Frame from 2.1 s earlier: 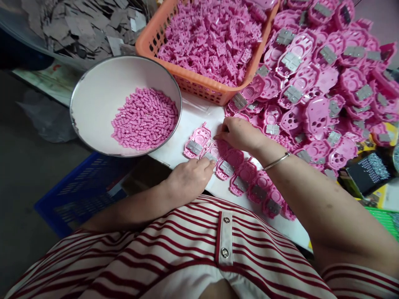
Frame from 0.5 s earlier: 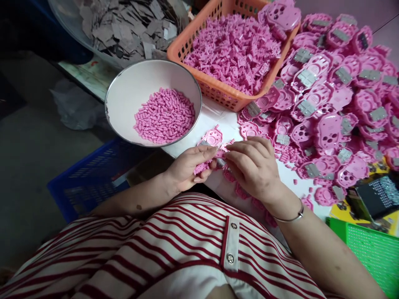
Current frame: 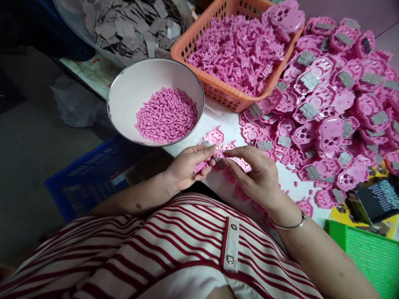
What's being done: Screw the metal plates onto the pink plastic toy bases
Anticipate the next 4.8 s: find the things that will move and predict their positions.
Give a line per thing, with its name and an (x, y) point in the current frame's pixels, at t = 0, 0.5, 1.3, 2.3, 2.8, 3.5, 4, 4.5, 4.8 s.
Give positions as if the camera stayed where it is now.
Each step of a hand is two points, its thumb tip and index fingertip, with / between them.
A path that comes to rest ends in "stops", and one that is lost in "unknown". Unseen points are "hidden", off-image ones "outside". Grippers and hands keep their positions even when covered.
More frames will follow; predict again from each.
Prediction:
handful of small pink plastic parts: (201, 166) (197, 166) hidden hidden hidden hidden hidden (200, 174) (203, 175)
left hand: (221, 144)/(212, 156) (216, 143)/(209, 157) (201, 151)/(208, 145) (200, 152)/(210, 149) (201, 153)/(210, 149) (201, 153)/(210, 149) (201, 153)/(211, 148) (215, 138)/(228, 153) (211, 136)/(225, 163)
right hand: (224, 161)/(223, 155) (220, 158)/(220, 148) (221, 133)/(223, 128) (221, 136)/(221, 138) (218, 141)/(218, 142) (221, 136)/(220, 135) (219, 139)/(217, 134) (206, 173)/(203, 158) (208, 168)/(206, 163)

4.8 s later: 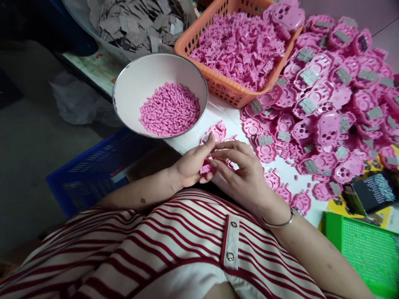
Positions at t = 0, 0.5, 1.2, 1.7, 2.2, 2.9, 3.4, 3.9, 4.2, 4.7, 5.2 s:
handful of small pink plastic parts: (207, 167) (208, 166) (203, 169) (200, 168) hidden hidden (213, 180) (217, 184) stops
small pink plastic insert: hidden (223, 153) (223, 158) (240, 149) (235, 144) hidden hidden hidden hidden hidden hidden
small pink plastic insert: hidden hidden hidden hidden hidden hidden (221, 171) (239, 169) (244, 172) (245, 171) (238, 173)
left hand: (215, 130)/(228, 156) (227, 141)/(224, 157) (228, 151)/(221, 158) (222, 149)/(223, 152) (215, 166)/(223, 155) (219, 164)/(227, 153) (229, 144)/(239, 154) (242, 167)/(233, 175) (240, 166)/(234, 175) (235, 160)/(234, 173) (237, 168)/(231, 174)
right hand: (213, 159)/(211, 155) (226, 154)/(225, 152) (229, 167)/(225, 161) (242, 148)/(242, 146) (236, 143)/(235, 144) (236, 148)/(235, 143) (219, 174)/(219, 169) (239, 169)/(237, 165) (246, 169)/(245, 169) (248, 176)/(250, 169) (242, 182)/(240, 173)

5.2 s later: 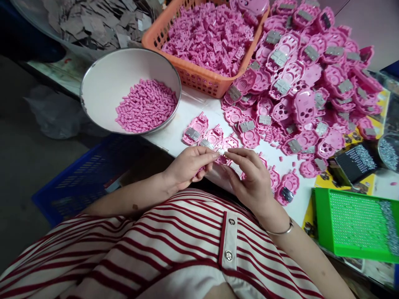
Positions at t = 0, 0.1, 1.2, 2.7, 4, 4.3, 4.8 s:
handful of small pink plastic parts: (203, 170) hidden hidden hidden (222, 177) (220, 178) (224, 184)
small pink plastic insert: hidden hidden hidden hidden (243, 164) (243, 167) (241, 174)
left hand: (221, 153)/(216, 160) (220, 155)/(218, 161) (213, 163)/(222, 159) (221, 160)/(234, 156) (242, 159)/(237, 166) (242, 162)/(243, 161) (247, 166)/(245, 176)
right hand: (227, 165)/(223, 156) (229, 163)/(227, 156) (236, 143)/(233, 145) (236, 147)/(235, 141) (239, 170)/(242, 152) (242, 175)/(244, 152) (244, 173)/(245, 170)

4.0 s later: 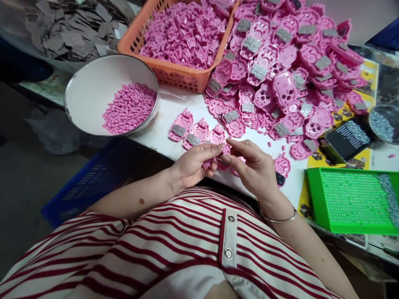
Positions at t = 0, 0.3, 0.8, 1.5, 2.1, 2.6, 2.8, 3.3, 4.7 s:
handful of small pink plastic parts: (208, 164) (206, 166) (210, 171) (210, 182) hidden hidden hidden hidden hidden
small pink plastic insert: (226, 149) (227, 152) (225, 160) (233, 167) (231, 183) (231, 142) (230, 144) hidden hidden
left hand: (226, 145)/(221, 153) (226, 148)/(227, 147) (229, 150)/(230, 161) (237, 163)/(229, 172) (237, 171)/(226, 188) (211, 167)/(228, 160) (209, 167)/(225, 161) (209, 167)/(224, 161) (235, 150)/(228, 161)
right hand: (223, 156)/(223, 138) (226, 160)/(225, 137) (226, 157)/(229, 155) (237, 159)/(234, 164) (237, 191)/(232, 185) (236, 143)/(231, 139) (235, 146)/(228, 143) (235, 149)/(233, 150) (237, 166)/(233, 160)

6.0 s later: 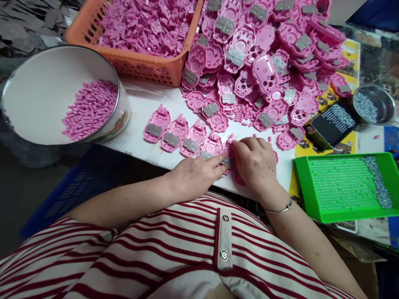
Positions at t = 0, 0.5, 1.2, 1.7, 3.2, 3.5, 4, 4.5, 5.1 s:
left hand: (213, 171)/(226, 165) (217, 172)/(228, 165) (222, 174)/(227, 166) (223, 174)/(228, 166) (213, 126)/(237, 140) (248, 173)/(246, 159) (240, 185)/(245, 176) (241, 184)/(245, 175) (243, 184)/(244, 177)
right hand: (236, 147)/(233, 144) (236, 149)/(233, 146) (237, 148)/(231, 144) (235, 146)/(231, 144) (220, 172)/(215, 159) (270, 161)/(267, 152) (253, 159)/(247, 157) (251, 162)/(248, 160) (252, 164)/(250, 162)

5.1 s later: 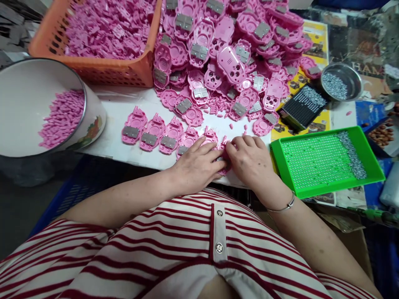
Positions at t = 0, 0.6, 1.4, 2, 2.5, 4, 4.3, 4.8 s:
left hand: (223, 170)/(225, 164) (221, 171)/(225, 163) (221, 172)/(226, 163) (221, 171)/(227, 162) (221, 170)/(226, 162) (221, 170)/(223, 163) (224, 171)/(230, 159) (144, 55)/(140, 44)
right hand: (230, 150)/(230, 150) (230, 150)/(228, 146) (232, 148)/(229, 146) (234, 150)/(231, 148) (233, 149)/(229, 147) (228, 152)/(226, 143) (236, 147)/(237, 136) (249, 143)/(250, 134)

